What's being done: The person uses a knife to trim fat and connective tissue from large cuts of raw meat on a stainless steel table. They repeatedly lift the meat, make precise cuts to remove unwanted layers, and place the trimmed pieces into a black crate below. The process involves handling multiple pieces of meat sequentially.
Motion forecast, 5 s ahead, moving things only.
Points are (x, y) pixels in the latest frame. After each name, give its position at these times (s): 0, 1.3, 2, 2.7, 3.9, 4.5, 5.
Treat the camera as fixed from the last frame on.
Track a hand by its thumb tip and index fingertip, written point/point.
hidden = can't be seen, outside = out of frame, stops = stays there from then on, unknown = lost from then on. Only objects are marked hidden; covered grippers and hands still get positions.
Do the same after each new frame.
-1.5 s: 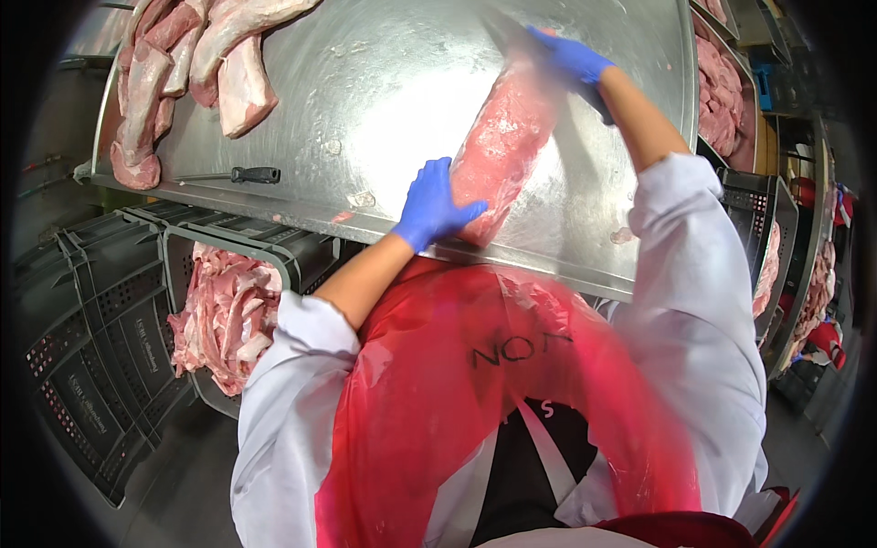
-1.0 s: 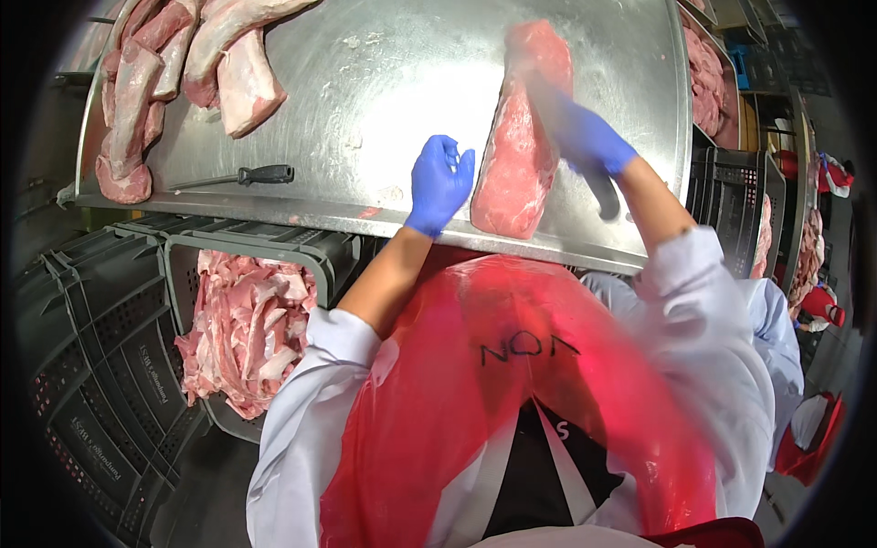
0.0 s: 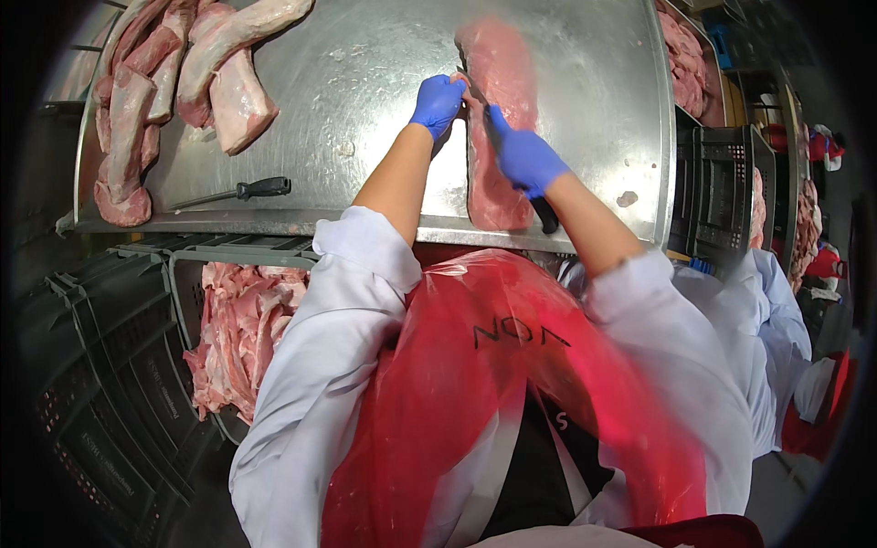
large pork loin: (499, 126) (497, 109) (427, 88) (455, 59) (468, 54) (477, 53) (474, 63)
black-handled butcher knife: (502, 134) (565, 133) (575, 124) (576, 136) (550, 96) (517, 162) (601, 151)
small meat trimming: (465, 90) (346, 67) hidden hidden hidden hidden hidden
left hand: (466, 82)/(473, 86) (331, 71)/(340, 60) (448, 105)/(427, 63) (423, 91)/(415, 40) (452, 63)/(457, 46) (450, 65)/(454, 43) (520, 73)/(520, 68)
right hand: (499, 145)/(498, 104) (563, 127)/(586, 87) (563, 130)/(589, 109) (566, 137)/(582, 123) (543, 93)/(563, 65) (518, 198)/(528, 157) (591, 163)/(616, 142)

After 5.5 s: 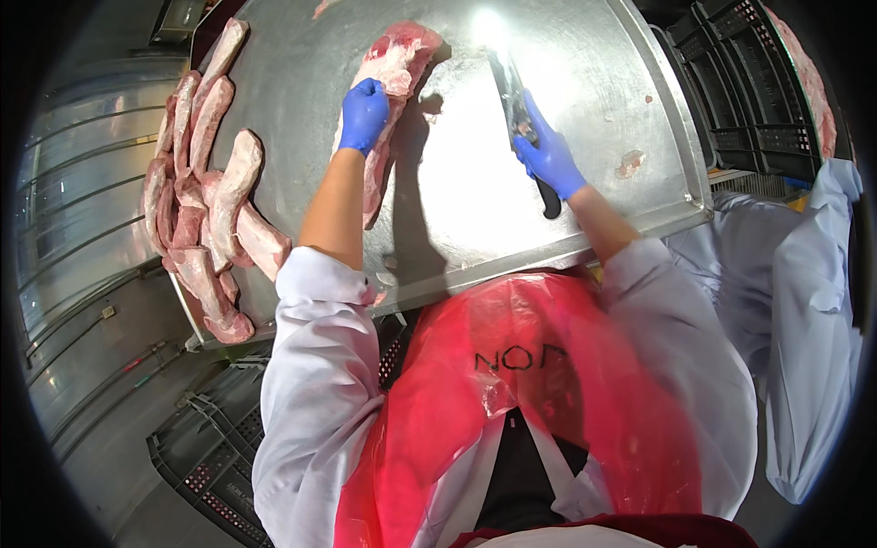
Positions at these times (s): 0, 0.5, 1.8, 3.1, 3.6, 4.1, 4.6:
black-handled butcher knife: (521, 121) (515, 99) (463, 64) (423, 133) (377, 166) (403, 193) (365, 233)
long strip of fatty meat: hidden hidden hidden (348, 111) (308, 135) (241, 163) (192, 282)
left hand: (384, 89)/(387, 92) (407, 87)/(407, 89) (395, 126)/(380, 97) (330, 101)/(329, 90) (278, 113)/(284, 85) (186, 135)/(191, 126) (117, 338)/(97, 302)
right hand: (518, 139)/(528, 93) (504, 111)/(519, 65) (450, 63)/(445, 24) (438, 140)/(396, 115) (389, 168)/(355, 148) (418, 200)/(382, 175) (372, 249)/(334, 231)

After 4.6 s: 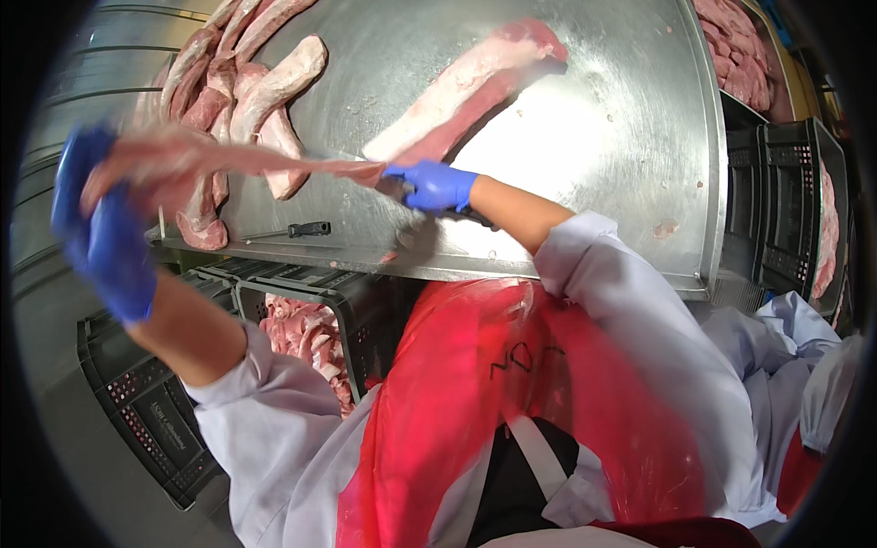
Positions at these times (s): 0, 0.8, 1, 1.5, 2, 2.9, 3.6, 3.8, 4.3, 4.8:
large pork loin: (463, 93) (463, 93) (474, 89) (501, 106) (507, 110) (521, 110) (519, 110) (526, 109) (513, 113) (523, 112)
black-handled butcher knife: (408, 189) (560, 74) (554, 89) (576, 130) (570, 134) (576, 120) (538, 154) (535, 138) (519, 185) (493, 157)
left hand: (103, 186)/(97, 132) (307, 206)/(278, 176) (464, 122)/(438, 72) (492, 138)/(484, 81) (509, 135)/(501, 77) (575, 74)/(581, 68) (557, 39)/(572, 33) (563, 44)/(580, 42) (522, 19)/(540, 8) (529, 3)/(549, 0)
right hand: (409, 207)/(377, 174) (552, 61)/(565, 25) (551, 95)/(566, 59) (564, 143)/(593, 111) (560, 150)/(590, 113) (567, 133)/(586, 91) (535, 157)/(538, 118) (527, 133)/(533, 90) (515, 193)/(518, 147) (483, 144)/(493, 98)

